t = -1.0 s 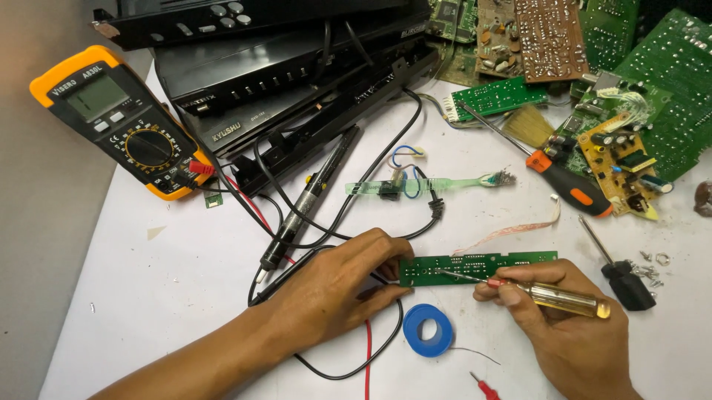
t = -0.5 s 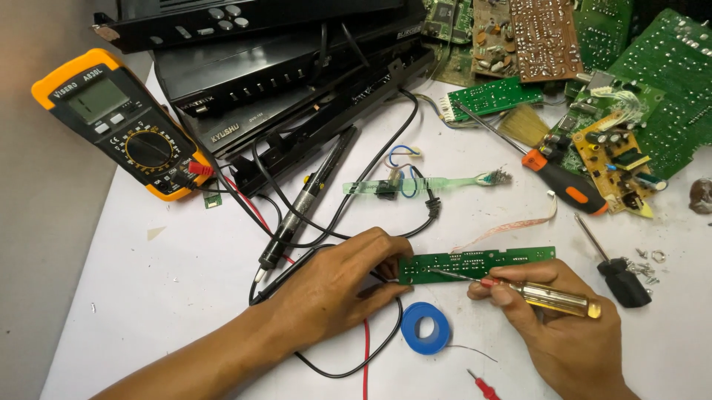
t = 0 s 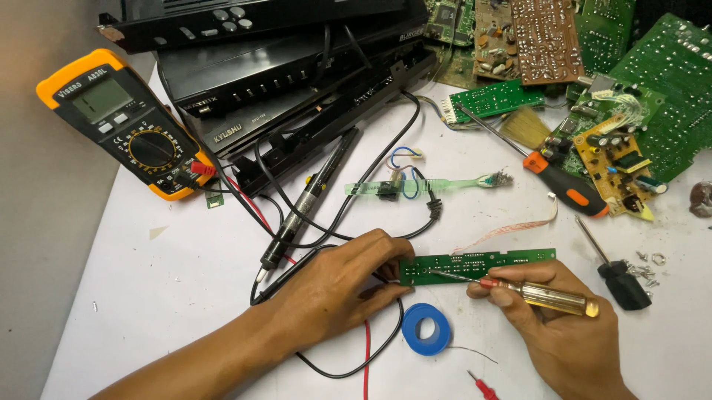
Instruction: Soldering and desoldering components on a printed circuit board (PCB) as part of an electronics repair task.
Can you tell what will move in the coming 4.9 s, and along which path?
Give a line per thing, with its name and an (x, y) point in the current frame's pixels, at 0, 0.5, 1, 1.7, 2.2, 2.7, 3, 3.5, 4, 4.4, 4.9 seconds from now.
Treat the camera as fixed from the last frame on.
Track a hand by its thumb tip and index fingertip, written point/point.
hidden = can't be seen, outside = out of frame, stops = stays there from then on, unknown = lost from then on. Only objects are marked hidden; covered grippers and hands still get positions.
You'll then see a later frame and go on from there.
clear amber-handled tester screwdriver: (522, 291) (527, 291) (523, 291) (524, 293) (529, 292) (539, 293) (538, 293) (534, 290) (546, 292) (542, 291) (554, 290)
right hand: (496, 289)/(494, 273) (500, 284)/(499, 275) (498, 287)/(496, 274) (498, 288)/(496, 275) (504, 284)/(501, 276) (511, 281)/(510, 277) (510, 281)/(509, 276) (507, 282)/(506, 276) (518, 279)/(517, 276) (514, 281)/(513, 275) (525, 278)/(526, 273)

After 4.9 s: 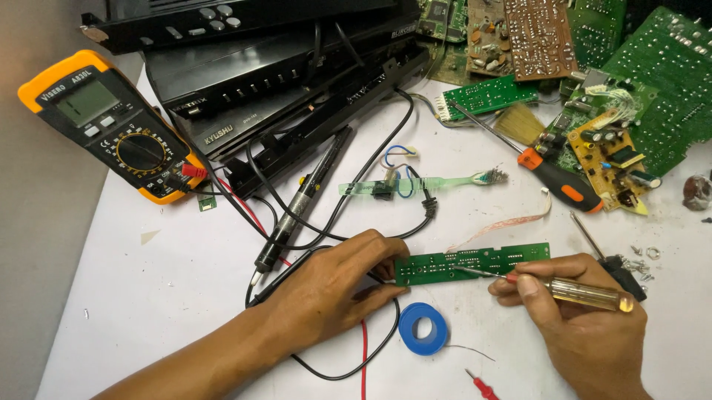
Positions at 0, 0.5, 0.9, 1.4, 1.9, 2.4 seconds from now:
clear amber-handled tester screwdriver: (551, 287) (550, 287) (566, 287) (567, 289) (574, 288) (575, 285)
right hand: (521, 275)/(522, 270) (522, 277)/(522, 271) (536, 273)/(537, 272) (540, 273)/(544, 272) stops

